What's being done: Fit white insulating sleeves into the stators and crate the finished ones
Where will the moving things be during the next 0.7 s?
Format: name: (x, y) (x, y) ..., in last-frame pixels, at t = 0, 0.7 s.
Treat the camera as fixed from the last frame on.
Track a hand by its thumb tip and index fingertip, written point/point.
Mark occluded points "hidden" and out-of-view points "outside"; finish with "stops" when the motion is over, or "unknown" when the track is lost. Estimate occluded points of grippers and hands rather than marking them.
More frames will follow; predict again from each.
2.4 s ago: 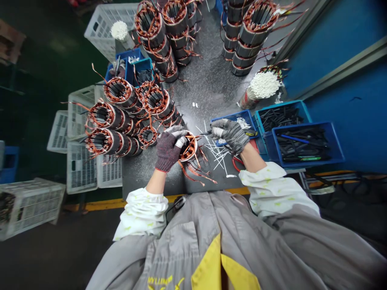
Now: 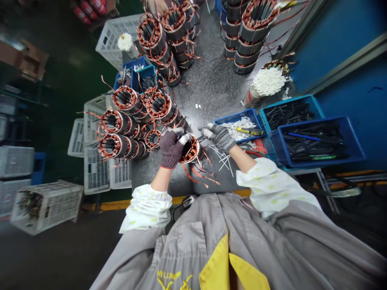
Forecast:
right hand: (201, 129)/(197, 130) (207, 136)/(206, 139)

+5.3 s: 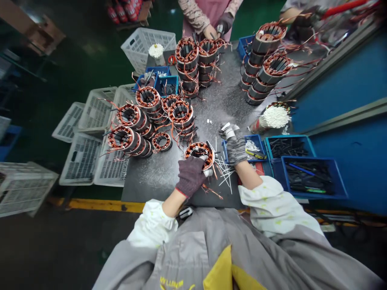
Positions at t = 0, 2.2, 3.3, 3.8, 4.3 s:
copper-wound stator: (199, 155) (166, 169) (168, 169) (165, 169) hidden
copper-wound stator: hidden (200, 160) (200, 160) (199, 157) (164, 168)
right hand: (229, 121)/(223, 122) (169, 164)/(167, 160) unknown

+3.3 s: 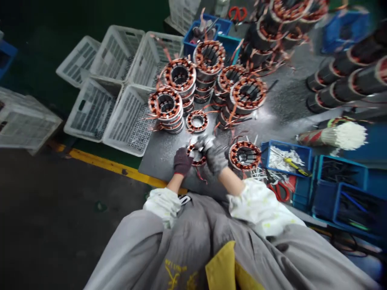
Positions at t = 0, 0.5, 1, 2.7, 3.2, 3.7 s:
copper-wound stator: (244, 155) (244, 151) (198, 152) hidden hidden hidden
copper-wound stator: hidden hidden hidden (242, 159) (243, 160) (210, 154)
left hand: (191, 156)/(188, 147) (252, 169)/(246, 164) (206, 164)/(202, 156) (243, 154)/(242, 150) (250, 163)/(248, 152) (227, 169)/(216, 157)

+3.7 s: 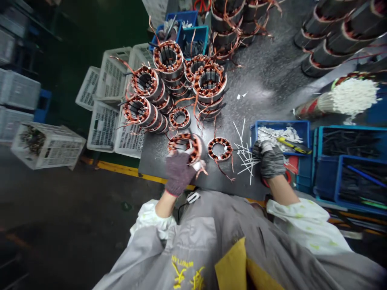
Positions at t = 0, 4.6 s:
copper-wound stator: (220, 149) (162, 145)
left hand: (201, 161)/(192, 151) (180, 160)/(174, 148)

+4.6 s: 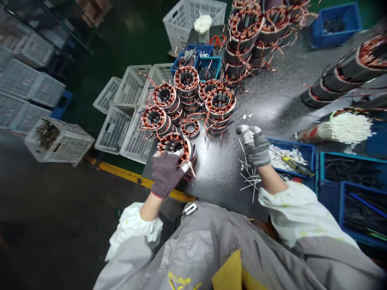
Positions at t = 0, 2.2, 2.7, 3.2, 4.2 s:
copper-wound stator: (174, 151) (215, 120) stops
cup of white insulating sleeves: (342, 130) (342, 130) (342, 130) (344, 120) (260, 142)
left hand: (189, 166)/(184, 156) (283, 156)/(282, 151) (280, 152)/(279, 148) (263, 158)/(266, 150) (218, 172)/(219, 174)

